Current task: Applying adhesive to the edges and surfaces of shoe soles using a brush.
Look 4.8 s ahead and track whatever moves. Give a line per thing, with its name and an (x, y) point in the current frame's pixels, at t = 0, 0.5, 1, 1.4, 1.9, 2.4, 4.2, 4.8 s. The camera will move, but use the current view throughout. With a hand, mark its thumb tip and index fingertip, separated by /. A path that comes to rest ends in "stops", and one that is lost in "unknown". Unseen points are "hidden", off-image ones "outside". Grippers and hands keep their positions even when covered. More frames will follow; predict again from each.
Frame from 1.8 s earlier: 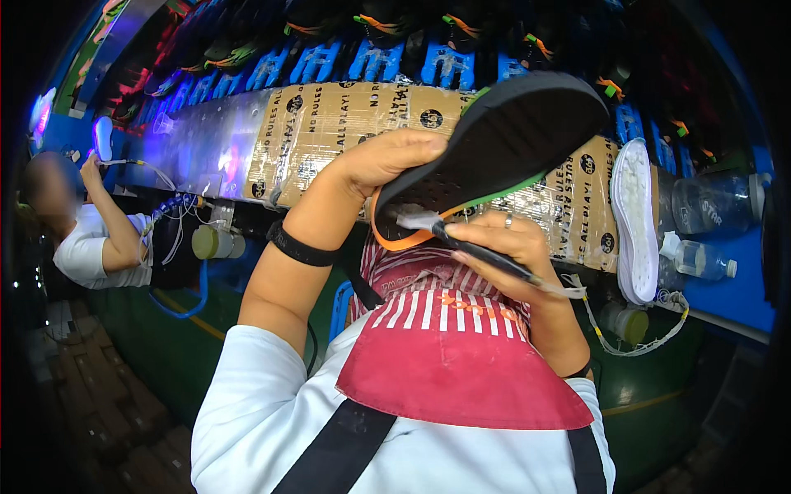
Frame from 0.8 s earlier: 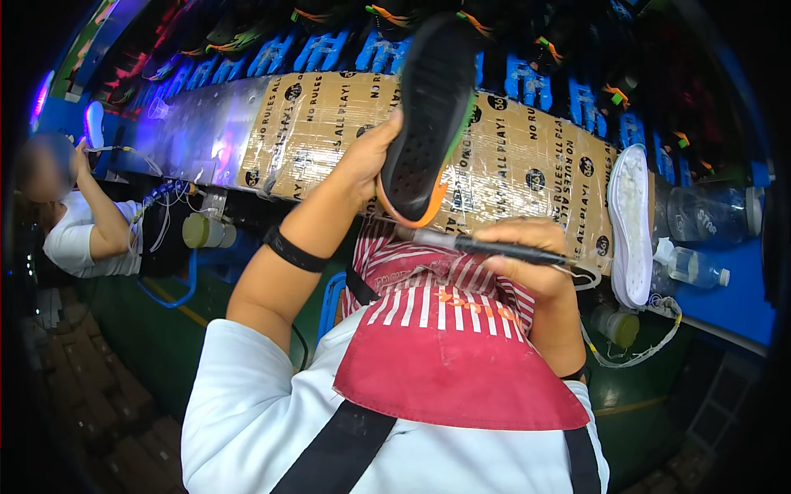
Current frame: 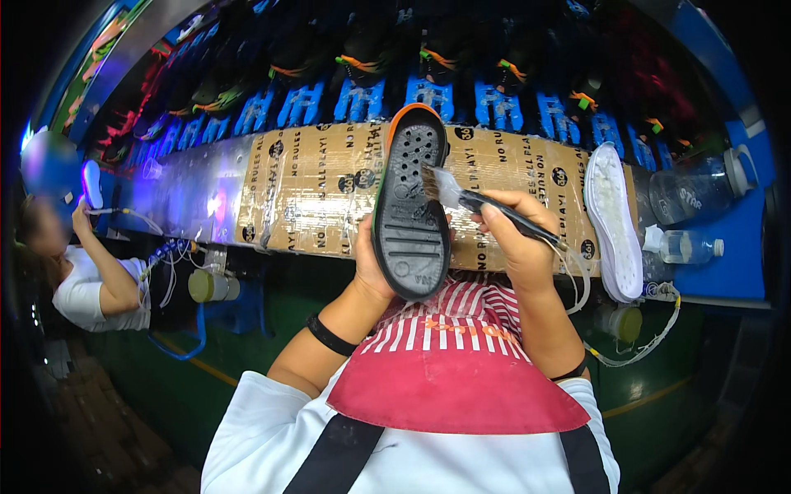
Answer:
black-handled glue brush with tube: (492, 207) (460, 203) (459, 223) (449, 236) (445, 251) (456, 239) (439, 286) (439, 303)
black sole with orange-green rim: (412, 204) (438, 230) (433, 231) (430, 228) (421, 212) (405, 199) (399, 168) (443, 224)
left hand: (374, 207)/(429, 199) (391, 223)/(447, 223) (385, 225)/(442, 223) (375, 229)/(431, 218) (368, 223)/(422, 211) (352, 213)/(410, 196) (326, 177)/(396, 168) (394, 188)/(423, 201)
right hand: (484, 210)/(482, 194) (450, 201)/(458, 182) (449, 219)/(455, 198) (447, 225)/(453, 203) (438, 246)/(441, 223) (440, 248)/(445, 224) (430, 301)/(417, 279) (429, 312)/(413, 295)

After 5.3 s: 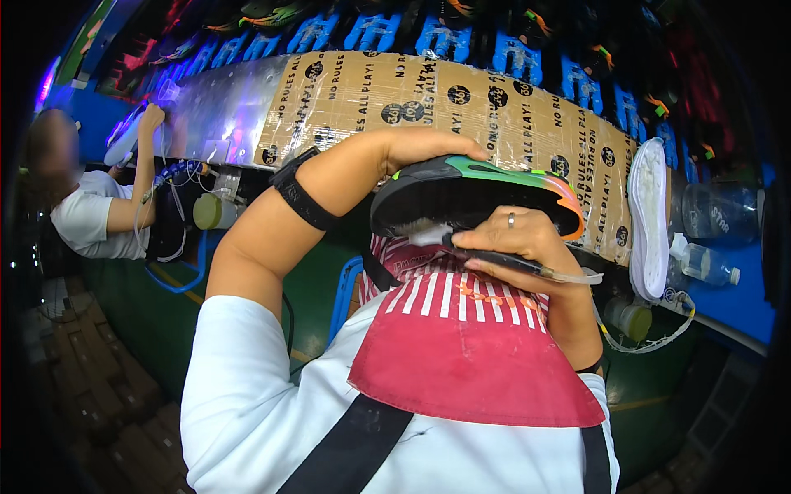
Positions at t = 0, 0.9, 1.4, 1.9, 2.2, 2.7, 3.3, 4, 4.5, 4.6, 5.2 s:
black-handled glue brush with tube: (482, 256) (487, 252) (548, 180) (566, 173) (580, 177) (599, 190) (595, 192) (610, 202) (607, 184) (600, 171) (529, 236)
black sole with orange-green rim: (476, 198) (454, 173) (478, 176) (463, 110) (470, 89) hidden hidden hidden hidden hidden hidden
black sole with orange-green rim: hidden hidden hidden hidden hidden hidden hidden outside (499, 141) (508, 160) (486, 130)
left hand: (487, 153)/(482, 170) (450, 120)/(451, 145) (449, 131)/(476, 152) (404, 110)/(463, 114) (391, 95)/(461, 91) unknown
right hand: (471, 266)/(460, 246) (481, 258)/(474, 238) (547, 184)/(544, 172) (557, 180)/(563, 161) (575, 181)/(579, 166) (595, 191)/(597, 177) (589, 196)/(593, 182) (607, 208)/(607, 192) (597, 189)/(608, 168) (586, 179)/(602, 160) (525, 227)/(536, 205)

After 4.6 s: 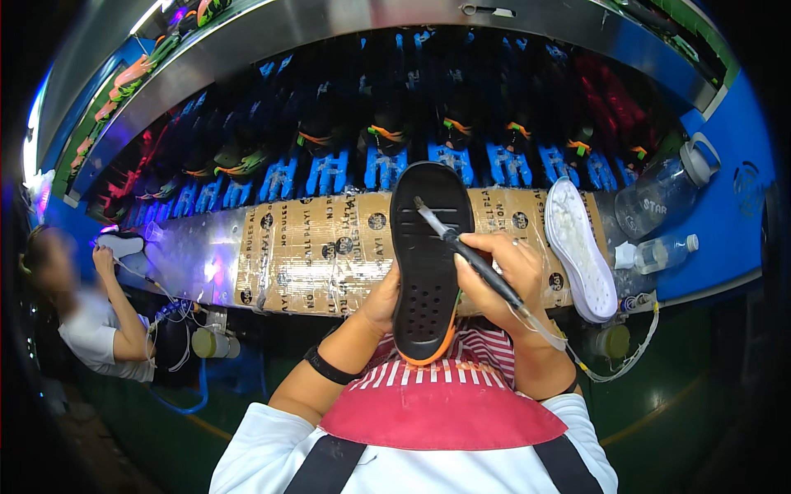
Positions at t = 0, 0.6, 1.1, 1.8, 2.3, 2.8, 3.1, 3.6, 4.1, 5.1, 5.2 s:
black-handled glue brush with tube: (470, 254) (429, 321) (437, 299) (431, 311) (424, 336) (425, 320) (427, 335) (446, 298) (465, 270) (412, 277) (441, 252)
black sole with orange-green rim: (429, 262) (404, 244) (365, 227) (368, 217) (408, 222) (437, 252) (439, 277) (366, 205) (353, 296) (396, 281) (395, 282)
left hand: (396, 249)/(437, 247) (380, 244)/(424, 243) (340, 234)/(397, 223) (329, 231)/(382, 221) (357, 223)/(395, 219) (399, 240)/(422, 249) (417, 255)/(429, 266) (333, 211)/(364, 204) (308, 287)/(357, 279) (357, 291)/(406, 283) (356, 293)/(412, 285)
right hand: (461, 264)/(467, 246) (427, 316)/(426, 299) (427, 313)/(424, 290) (426, 329)/(416, 308) (418, 343)/(406, 322) (417, 333)/(410, 315) (421, 344)/(409, 325) (447, 313)/(442, 292) (465, 278)/(461, 260) (402, 275)/(405, 259) (422, 262)/(429, 247)

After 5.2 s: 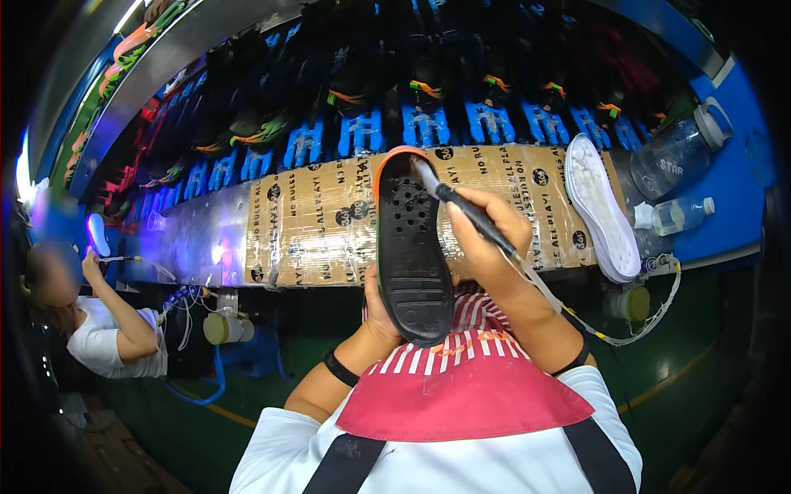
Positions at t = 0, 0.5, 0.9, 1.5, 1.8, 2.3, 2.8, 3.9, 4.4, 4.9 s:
black-handled glue brush with tube: (465, 207) (440, 231) (434, 250) (421, 289) (432, 265) (438, 276) (434, 310) (445, 317) (453, 267) (487, 215)
black sole with orange-green rim: (412, 247) (417, 243) (393, 225) (367, 208) (361, 205) (354, 196) (405, 206) (422, 265) (428, 249) (424, 238)
left hand: (371, 261)/(431, 248) (365, 255)/(423, 241) (347, 251)/(399, 229) (327, 241)/(394, 207) (315, 240)/(381, 202) (300, 235)/(373, 194) (337, 220)/(386, 203) (419, 230)/(424, 244) (399, 219)/(417, 231) (390, 219)/(421, 226)
right hand: (444, 220)/(451, 202) (432, 241)/(431, 221) (421, 266)/(419, 245) (414, 300)/(408, 282) (425, 277)/(422, 257) (427, 295)/(416, 276) (428, 322)/(413, 305) (441, 323)/(427, 315) (448, 279)/(443, 262) (482, 221)/(484, 208)

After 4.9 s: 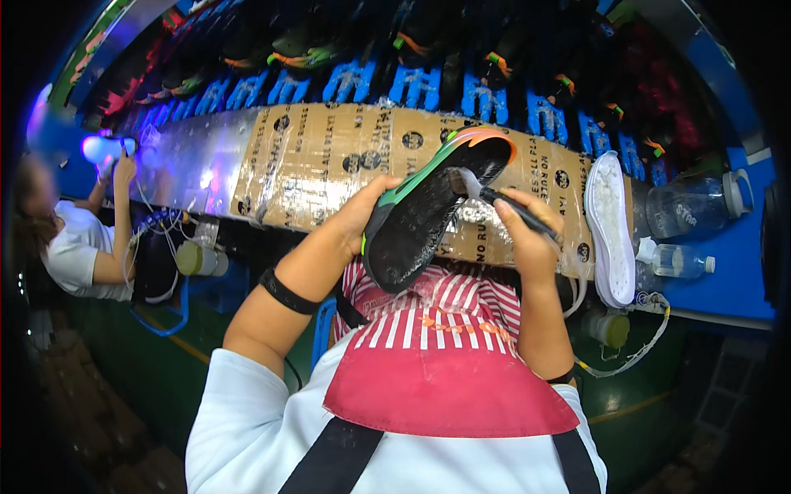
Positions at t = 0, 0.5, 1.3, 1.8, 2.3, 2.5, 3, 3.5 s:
black-handled glue brush with tube: (504, 201) (505, 215) (531, 206) (540, 210) (544, 212) (544, 218) (549, 223) (563, 225)
black sole with orange-green rim: (429, 207) (394, 166) hidden hidden hidden hidden hidden hidden
black sole with orange-green rim: hidden hidden hidden hidden hidden hidden (463, 18) (452, 258)
left hand: (398, 179)/(430, 193) (316, 159)/(336, 149) unknown
right hand: (497, 207)/(502, 193) (494, 218)/(500, 199) (525, 212)/(529, 195) (534, 215)/(538, 200) (537, 217)/(542, 202) (538, 223)/(542, 206) (546, 231)/(549, 213) (558, 230)/(561, 220)

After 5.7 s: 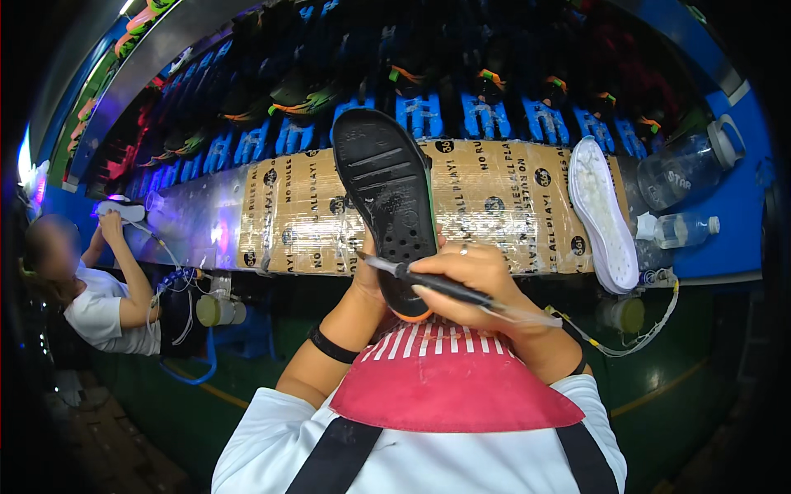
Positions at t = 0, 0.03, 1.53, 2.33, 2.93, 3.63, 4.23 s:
black-handled glue brush with tube: (433, 282) (435, 275) (431, 291) (431, 307) (490, 232) (477, 203) (461, 204)
black sole with orange-green rim: (389, 210) (386, 209) (428, 199) (444, 250) (354, 213) (403, 232) (413, 239)
left hand: (369, 221)/(424, 213) (365, 220)/(421, 211) (374, 204)/(408, 204) (428, 229)/(433, 244) (307, 210)/(349, 193) (365, 240)/(424, 232) (361, 247)/(429, 243)
right hand: (426, 277)/(424, 257) (429, 276)/(427, 256) (424, 310)/(412, 289) (429, 320)/(417, 301) (489, 246)/(489, 220) (457, 204)/(461, 191) (443, 211)/(450, 193)

